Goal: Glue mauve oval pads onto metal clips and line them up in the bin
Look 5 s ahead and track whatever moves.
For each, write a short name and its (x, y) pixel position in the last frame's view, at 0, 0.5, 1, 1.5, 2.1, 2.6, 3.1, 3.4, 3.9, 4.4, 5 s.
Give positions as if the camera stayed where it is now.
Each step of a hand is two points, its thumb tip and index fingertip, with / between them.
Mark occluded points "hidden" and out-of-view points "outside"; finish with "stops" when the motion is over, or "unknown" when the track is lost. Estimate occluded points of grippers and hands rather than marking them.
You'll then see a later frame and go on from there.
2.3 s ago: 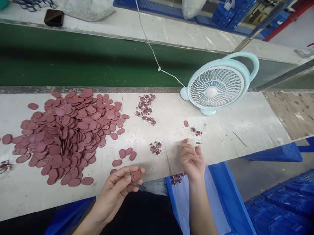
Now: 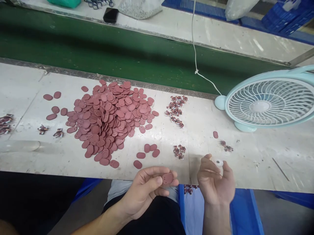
clear plastic glue bottle: (213, 164) (214, 159) (214, 159) (214, 159) (214, 159) (214, 159) (214, 159) (214, 159) (214, 159) (214, 159) (217, 188)
mauve oval pad: (167, 178) (161, 171) (168, 177) (171, 180) (173, 179) (190, 177) (211, 200) (198, 195) (197, 192) hidden hidden
mauve oval pad: (156, 153) (156, 153) (156, 153) (156, 153) (156, 153) (156, 153) (157, 156) (158, 158) (159, 162) (164, 176) (169, 181)
metal clip: hidden (180, 156) (178, 183) (175, 179) (176, 178) (194, 177) (212, 201) (198, 195) (197, 192) hidden hidden
left hand: (164, 177)/(170, 171) (157, 170)/(162, 166) (164, 178)/(168, 171) (168, 183)/(168, 176) (169, 181)/(170, 187) (162, 173)/(170, 167) (159, 162)/(168, 160) (164, 172)/(174, 171) (160, 164)/(165, 160) (163, 177)/(167, 171) (168, 182)/(173, 173)
right hand: (222, 163)/(213, 154) (182, 166)/(183, 158) (180, 185)/(178, 181) (175, 183)/(173, 180) (175, 181)/(175, 181) (196, 180)/(194, 176) (212, 200)/(212, 200) (196, 195)/(197, 193) (196, 191)/(197, 192) (236, 180)/(213, 169) (221, 187)/(207, 176)

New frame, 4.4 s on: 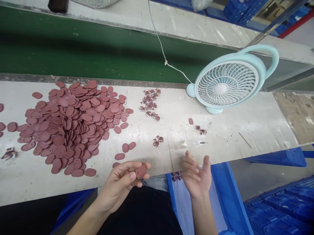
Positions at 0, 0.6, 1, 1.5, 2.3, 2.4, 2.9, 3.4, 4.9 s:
clear plastic glue bottle: (191, 144) (187, 169) (183, 180) (182, 181) (191, 152) (182, 146) (188, 142) stops
metal clip: hidden (157, 139) (157, 139) (157, 139) (157, 139) (157, 139) (158, 139) (158, 147) (142, 176)
left hand: (136, 172)/(140, 166) (143, 176)/(148, 166) (141, 179)/(148, 167) (142, 178)/(148, 166) (140, 176)/(146, 166) (139, 174)/(145, 166) (133, 172)/(140, 163) (134, 172)/(140, 163) (140, 184)/(142, 169)
right hand: (208, 158)/(190, 153) (185, 168)/(176, 161) (167, 180)/(171, 168) (164, 180)/(170, 168) (193, 151)/(183, 147) (192, 145)/(184, 137) (160, 143)/(159, 136) (166, 145)/(165, 145) (145, 179)/(143, 176)

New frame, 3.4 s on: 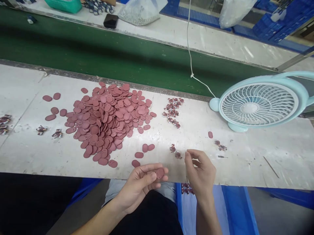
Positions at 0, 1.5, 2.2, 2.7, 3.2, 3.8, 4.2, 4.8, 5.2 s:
mauve oval pad: (159, 173) (164, 179) (163, 176) (165, 173) (216, 189) (199, 194) (198, 193) hidden hidden
mauve oval pad: (151, 147) (151, 147) (151, 147) (151, 147) (154, 146) (158, 160) (166, 164) (163, 166) (156, 174)
metal clip: (178, 155) (168, 179) (166, 175) (169, 170) (221, 193) (199, 194) (198, 193) hidden hidden
left hand: (157, 173)/(162, 166) (163, 186)/(166, 172) (161, 179)/(161, 185) (160, 174)/(163, 178) (154, 150)/(155, 148) (156, 153)/(159, 152) (158, 171)/(165, 165) (159, 166)/(168, 167) (166, 177)/(171, 179)
right hand: (188, 154)/(186, 154) (169, 182)/(167, 178) (166, 179)/(164, 175) (170, 173)/(167, 169) (222, 194)/(223, 191) (198, 193)/(199, 192) (196, 192)/(198, 191) (226, 183)/(220, 180) (220, 154)/(210, 148)

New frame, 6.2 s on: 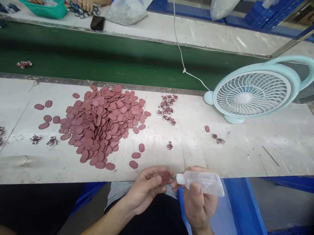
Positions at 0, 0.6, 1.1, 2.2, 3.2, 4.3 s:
clear plastic glue bottle: (201, 181) (197, 184) (199, 188) (211, 149) stops
mauve oval pad: (165, 177) (163, 175) (163, 176) (154, 167) (157, 170) (161, 171)
metal clip: (170, 146) (170, 146) (170, 146) (170, 146) (163, 169) (165, 169)
left hand: (163, 177)/(166, 171) (161, 176)/(164, 169) (160, 176)/(163, 169) (152, 167)/(154, 163) (155, 172)/(154, 167) (159, 176)/(160, 178)
right hand: (192, 180)/(192, 171) (181, 180)/(186, 170) (185, 181)/(188, 172) (172, 148)/(174, 143) (160, 172)/(157, 165) (165, 175)/(162, 169)

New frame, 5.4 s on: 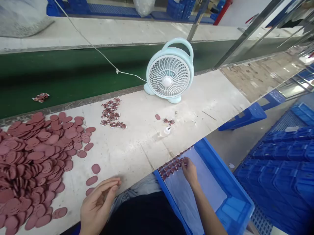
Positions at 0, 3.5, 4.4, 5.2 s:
clear plastic glue bottle: (163, 133) (163, 133) (163, 133) (137, 160)
mauve oval pad: (96, 168) (96, 168) (97, 167) (106, 182)
left hand: (116, 188)/(117, 184) (113, 187)/(119, 184) (93, 175)/(101, 172) (96, 184)/(106, 174)
right hand: (181, 160)/(182, 158) (121, 145)/(112, 135) (170, 129)/(160, 126) (136, 159)/(130, 159)

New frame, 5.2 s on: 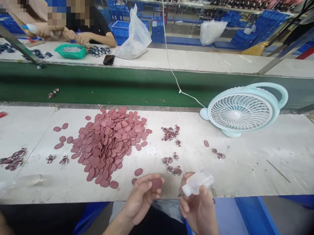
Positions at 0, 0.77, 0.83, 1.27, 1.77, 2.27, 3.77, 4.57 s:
clear plastic glue bottle: (197, 183) (187, 197) (186, 196) (188, 199) (197, 177) (202, 164) (197, 163) (197, 163)
mauve oval pad: (156, 184) (160, 190) (159, 190) (159, 190) (159, 189) (156, 189) (160, 190) (161, 188)
metal clip: (177, 171) (177, 171) (177, 171) (177, 171) (177, 171) (177, 171) (166, 190) (167, 187)
left hand: (154, 182)/(159, 177) (159, 189)/(164, 184) (159, 189)/(164, 184) (158, 189)/(163, 184) (158, 190)/(163, 184) (155, 188)/(161, 183) (158, 193)/(159, 195) (160, 192)/(162, 196)
right hand: (200, 183)/(186, 177) (175, 194)/(176, 183) (175, 194)/(176, 184) (183, 197)/(180, 185) unknown

